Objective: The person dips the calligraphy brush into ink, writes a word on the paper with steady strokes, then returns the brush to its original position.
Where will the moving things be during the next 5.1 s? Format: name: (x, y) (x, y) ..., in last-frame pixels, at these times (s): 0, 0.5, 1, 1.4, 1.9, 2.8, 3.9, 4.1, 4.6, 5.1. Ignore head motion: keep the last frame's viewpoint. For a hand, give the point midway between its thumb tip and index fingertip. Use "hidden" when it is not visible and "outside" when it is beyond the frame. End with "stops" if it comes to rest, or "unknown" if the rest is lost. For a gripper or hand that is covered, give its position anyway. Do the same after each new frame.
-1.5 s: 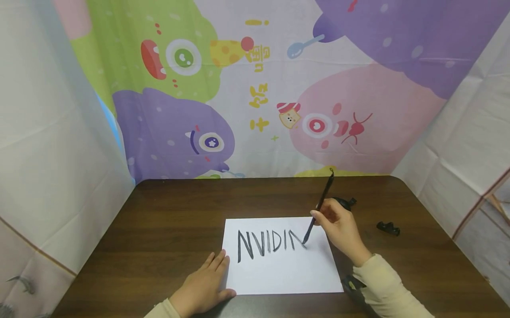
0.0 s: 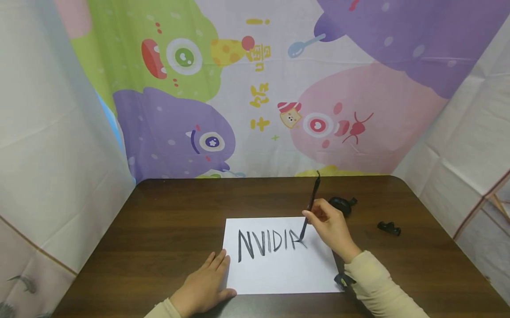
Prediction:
black calligraphy brush: (309, 209) (312, 209) (316, 204) (321, 200) (331, 189) (372, 182) (387, 201) (389, 205) (390, 213) hidden
right hand: (301, 210) (303, 210) (308, 205) (312, 201) (322, 191) (361, 176) (378, 191) (380, 194) (382, 202) unknown

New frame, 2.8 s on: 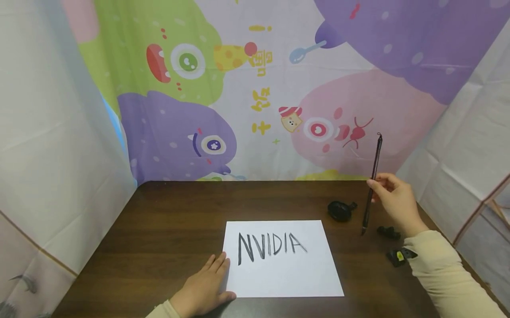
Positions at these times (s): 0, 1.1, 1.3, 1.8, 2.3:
black calligraphy brush: (372, 185) (387, 205) (389, 209) (390, 217) hidden
right hand: (361, 179) (378, 195) (380, 198) (382, 206) unknown

